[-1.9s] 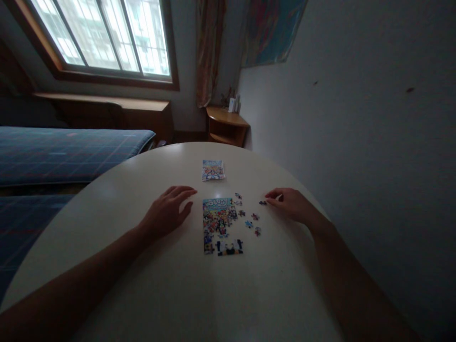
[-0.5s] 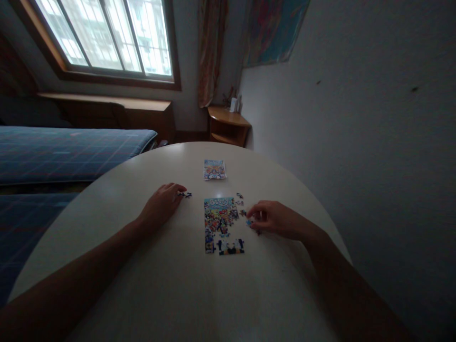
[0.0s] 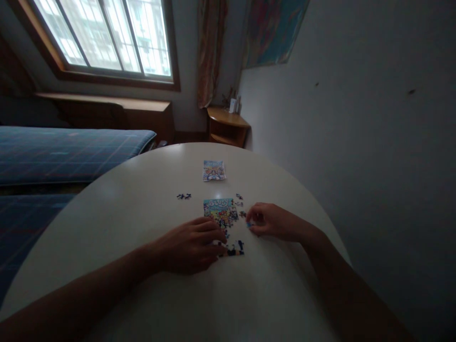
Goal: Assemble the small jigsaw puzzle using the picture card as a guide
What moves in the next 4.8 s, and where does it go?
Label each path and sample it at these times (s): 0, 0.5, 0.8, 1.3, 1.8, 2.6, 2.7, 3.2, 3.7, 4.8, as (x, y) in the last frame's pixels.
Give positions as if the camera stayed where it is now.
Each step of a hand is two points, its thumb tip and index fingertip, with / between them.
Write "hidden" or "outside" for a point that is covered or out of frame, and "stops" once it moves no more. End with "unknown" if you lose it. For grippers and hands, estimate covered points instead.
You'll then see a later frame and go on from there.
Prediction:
light blue puzzle piece: (250, 225) (250, 225) (250, 226) (234, 237) (229, 240) (228, 240) stops
left hand: (218, 256)/(227, 254) (217, 259)/(226, 256) (217, 261)/(225, 258) (218, 263)/(225, 259) (217, 264)/(224, 258) (216, 264)/(224, 258) (216, 263)/(222, 258) (212, 259)/(212, 249) (213, 255)/(213, 249) (210, 252)/(216, 248)
right hand: (253, 229)/(248, 224) (253, 230)/(248, 224) (252, 232)/(249, 226) (237, 238)/(235, 239) (233, 243)/(229, 245) (233, 243)/(226, 246) (233, 243)/(228, 242) (235, 256)/(234, 244) (234, 253)/(233, 242) (232, 251)/(230, 243)

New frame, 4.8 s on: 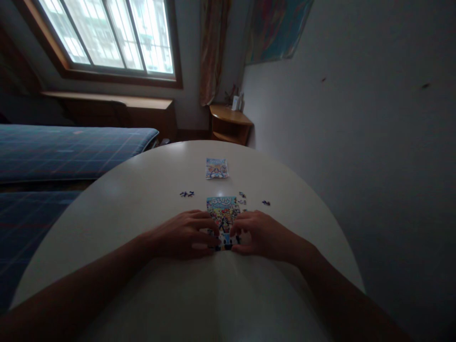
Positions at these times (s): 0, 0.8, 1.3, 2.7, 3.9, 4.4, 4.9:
dark corner puzzle piece: (266, 202) (265, 202) (265, 202) (257, 206) (246, 241) (245, 244) (245, 245)
dark blue and white puzzle piece: (184, 194) (184, 194) hidden (184, 200) (225, 253) (224, 245) (223, 237)
left hand: (212, 250)/(219, 246) (215, 251)/(226, 245) (188, 196)/(191, 195) (180, 201)/(180, 200) (224, 251)/(226, 256) stops
right hand: (235, 249)/(232, 242) (246, 224)/(243, 223) (267, 203)/(264, 202) (261, 205)/(255, 206) (250, 240)/(244, 242) (247, 243)/(242, 242) (251, 229)/(253, 229)

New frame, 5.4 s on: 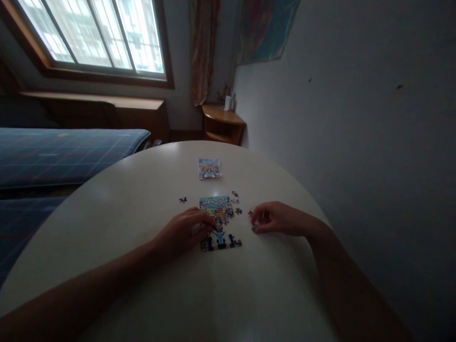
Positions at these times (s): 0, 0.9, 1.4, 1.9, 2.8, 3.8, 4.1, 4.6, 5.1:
multicolored puzzle piece: (254, 228) (249, 234) (239, 222) (236, 223) stops
left hand: (208, 227)/(214, 226) (195, 212)/(200, 214) (211, 242)/(222, 237) (210, 242)/(222, 240) stops
right hand: (255, 233)/(254, 227) (254, 243)/(249, 241) (243, 226)/(241, 225) (238, 221)/(231, 221) (237, 224)/(233, 223) (240, 223)/(232, 220) (236, 220)/(230, 218) (236, 230)/(233, 227) (238, 230)/(236, 227)

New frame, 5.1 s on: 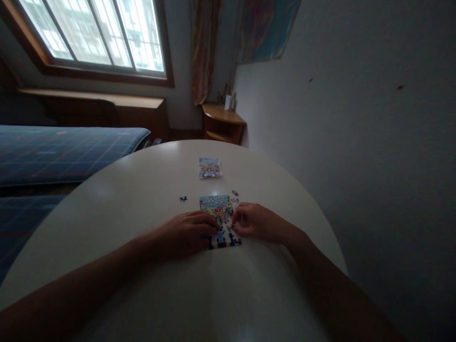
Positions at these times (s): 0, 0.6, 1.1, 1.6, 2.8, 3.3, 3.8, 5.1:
multicolored puzzle piece: (233, 225) (234, 227) (233, 225) (228, 221) (213, 208) (211, 208) (212, 211) (207, 218)
left hand: (207, 240)/(218, 239) (189, 220)/(204, 218) (200, 231)/(209, 214) (201, 232)/(209, 214) (198, 216)/(203, 215) (196, 216)/(196, 218) (201, 219)/(202, 218) (196, 213)/(202, 220)
right hand: (237, 229)/(235, 226) (238, 230)/(236, 228) (237, 231)/(236, 229) (236, 229)/(230, 226) (218, 212)/(212, 208) (215, 210)/(211, 208) (216, 212)/(212, 211) (213, 218)/(211, 218)

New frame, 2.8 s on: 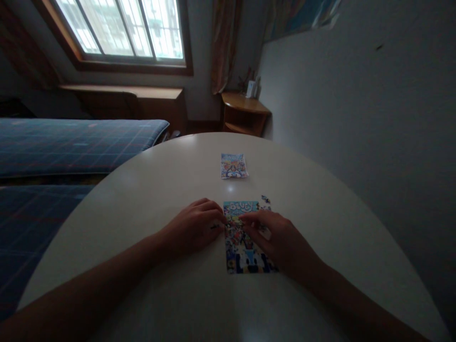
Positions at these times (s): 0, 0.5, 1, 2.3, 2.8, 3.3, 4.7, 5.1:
multicolored puzzle piece: (241, 220) (237, 219) (238, 223) (232, 231) (234, 229) (230, 231) stops
right hand: (247, 226)/(239, 221) (241, 222)/(237, 219) (243, 224)/(238, 222) (240, 231)/(237, 231) (240, 228)/(237, 229) (237, 231)/(234, 236) (236, 234)/(234, 238) (237, 239)/(238, 243)

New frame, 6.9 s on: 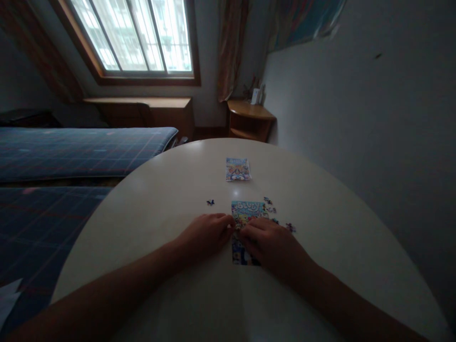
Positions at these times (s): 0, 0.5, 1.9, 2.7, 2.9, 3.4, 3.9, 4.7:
left hand: (230, 228)/(232, 232) (228, 226)/(228, 228) (226, 226)/(231, 228) (228, 228)/(235, 231) (228, 229)/(236, 231) (230, 231)/(238, 232) (233, 244)/(239, 235) (227, 251)/(242, 243)
right hand: (241, 236)/(244, 242) (242, 236)/(242, 241) (239, 227)/(237, 229) (243, 242)/(242, 235) (243, 240)/(241, 234) (243, 238)/(240, 231) (243, 237)/(241, 234) (252, 238)/(242, 236)

